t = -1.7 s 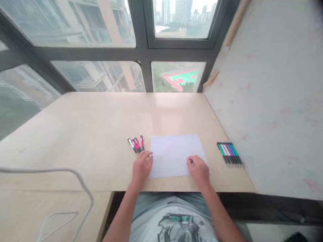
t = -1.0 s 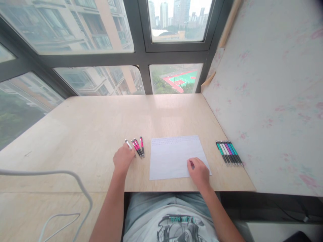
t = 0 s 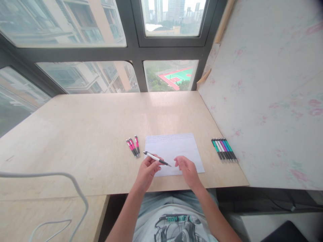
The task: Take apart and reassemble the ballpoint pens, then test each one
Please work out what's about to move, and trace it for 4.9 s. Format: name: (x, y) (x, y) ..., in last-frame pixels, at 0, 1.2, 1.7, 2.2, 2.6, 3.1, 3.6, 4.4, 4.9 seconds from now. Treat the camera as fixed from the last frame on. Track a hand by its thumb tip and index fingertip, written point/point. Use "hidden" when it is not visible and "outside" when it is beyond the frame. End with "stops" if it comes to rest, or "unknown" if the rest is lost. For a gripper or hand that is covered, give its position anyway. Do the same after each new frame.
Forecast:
white ballpoint pen barrel: (155, 158) (163, 163) (164, 164) (162, 162) (163, 160) (160, 161) (159, 162) (159, 164) (158, 169)
left hand: (160, 161)/(159, 158) (165, 161)/(167, 166) (165, 163)/(169, 163) (163, 160)/(167, 162) (164, 161)/(168, 160) (166, 161)/(169, 161) (165, 162)/(168, 162) (166, 163)/(169, 160) (170, 166)/(170, 175)
right hand: (179, 159)/(174, 163) (180, 159)/(182, 173) (181, 157)/(183, 172) (178, 162)/(177, 172) (180, 160)/(180, 171) (178, 163)/(177, 169) (177, 161)/(179, 172) (177, 159)/(179, 171) (177, 159)/(180, 174)

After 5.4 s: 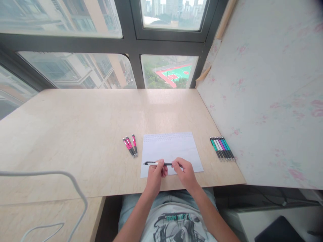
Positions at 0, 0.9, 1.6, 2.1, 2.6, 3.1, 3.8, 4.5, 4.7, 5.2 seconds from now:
white ballpoint pen barrel: (156, 163) (158, 161) (158, 160) (157, 160) (156, 160) (156, 160) (155, 161) (153, 160) (149, 159) (143, 158)
silver pen tip cone: hidden hidden hidden hidden (178, 160) (178, 154) (159, 144) stops
black rubber grip sleeve: hidden hidden hidden hidden hidden hidden hidden (164, 158) (165, 156) (172, 150)
left hand: (164, 160)/(166, 170) (165, 162)/(165, 159) (165, 161)/(165, 159) (163, 161)/(164, 159) (162, 161)/(162, 159) (162, 161)/(163, 158) (161, 161)/(161, 159) (160, 160)/(160, 157) (156, 157)/(157, 157) (149, 157)/(150, 155)
right hand: (174, 162)/(173, 170) (175, 161)/(174, 161) (176, 160)/(174, 166) (174, 163)/(174, 162) (180, 160)/(178, 160) (180, 155)/(178, 154) (164, 145)/(163, 143) (168, 158)/(167, 158) (169, 158)/(169, 159) (176, 150)/(175, 150)

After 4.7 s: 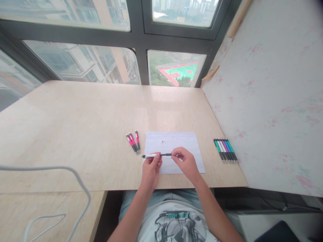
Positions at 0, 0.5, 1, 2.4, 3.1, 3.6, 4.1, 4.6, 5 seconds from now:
white ballpoint pen barrel: (152, 156) (146, 155) (150, 157) (154, 156) (157, 158) (158, 158) (158, 158) (155, 157) (155, 157)
black rubber grip sleeve: (169, 155) (176, 148) (166, 143) stops
black lower pen tube: (163, 155) (159, 153) (163, 157) (169, 159) (171, 157) (173, 158) (172, 158) (180, 156) (182, 156)
left hand: (159, 155)/(160, 154) (153, 154)/(153, 152) (157, 157)/(158, 155) (159, 155)/(161, 156) (161, 158)/(163, 156) (162, 158)/(165, 157) (162, 158)/(165, 157) (158, 157)/(161, 156) (158, 157)/(161, 156)
right hand: (173, 156)/(172, 157) (179, 149)/(178, 148) (167, 146)/(166, 143) (167, 161)/(167, 160) (172, 158)/(171, 156) (172, 160)/(172, 153) (173, 158)/(171, 157) (180, 156)/(178, 154) (183, 156)/(180, 155)

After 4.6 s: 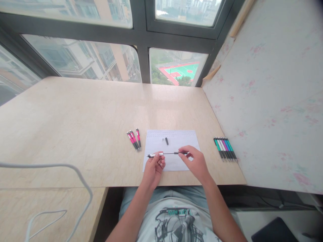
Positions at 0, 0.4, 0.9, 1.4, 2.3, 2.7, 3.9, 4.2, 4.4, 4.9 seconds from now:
black lower pen tube: (181, 153) (183, 153) (187, 148) (173, 139) (169, 142) stops
thin ink refill: (169, 153) (170, 153) (166, 152) (167, 153) (173, 157) (167, 153) (178, 141) (172, 144) stops
right hand: (181, 154)/(179, 152) (184, 154)/(181, 152) (187, 150)/(185, 148) (172, 139)/(171, 138) (176, 158)/(174, 157) (183, 151)/(181, 151) (182, 147)/(180, 148) (177, 149)/(175, 152) (172, 154)/(168, 158) (174, 154)/(172, 153)

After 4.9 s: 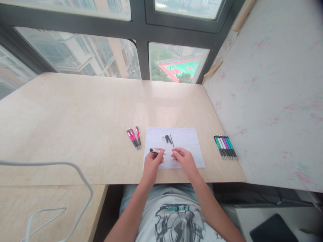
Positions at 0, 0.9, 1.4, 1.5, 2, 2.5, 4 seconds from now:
white ballpoint pen barrel: (157, 151) (162, 153) (181, 140) (180, 140) (179, 140) (179, 140) (162, 150)
left hand: (164, 151)/(164, 151) (169, 155)/(170, 155) (168, 156)/(170, 155) (169, 157)/(170, 155) (160, 156)/(162, 159) (161, 156)/(163, 159) (163, 149)/(165, 150)
right hand: (174, 152)/(171, 151) (169, 161)/(166, 163) (184, 147)/(183, 149) (183, 146)/(183, 149) (194, 154)/(192, 158) (192, 151)/(190, 156) (178, 145)/(176, 143)

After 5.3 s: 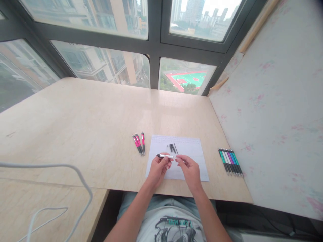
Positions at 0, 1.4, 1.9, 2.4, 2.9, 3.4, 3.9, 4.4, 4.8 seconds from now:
thin ink refill: (176, 149) (179, 149) (185, 161) (187, 160) (180, 161) (176, 158) (172, 155) (173, 156) (175, 155)
small metal spring: hidden hidden hidden hidden hidden hidden hidden (177, 150) (187, 157)
right hand: (178, 159)/(176, 158) (184, 155)/(182, 157) (193, 166)/(191, 165) (196, 164)/(194, 164) (185, 163)/(183, 163) (192, 153)/(185, 150) (177, 151)/(173, 146) (178, 151)/(177, 151) (189, 158)/(188, 156)

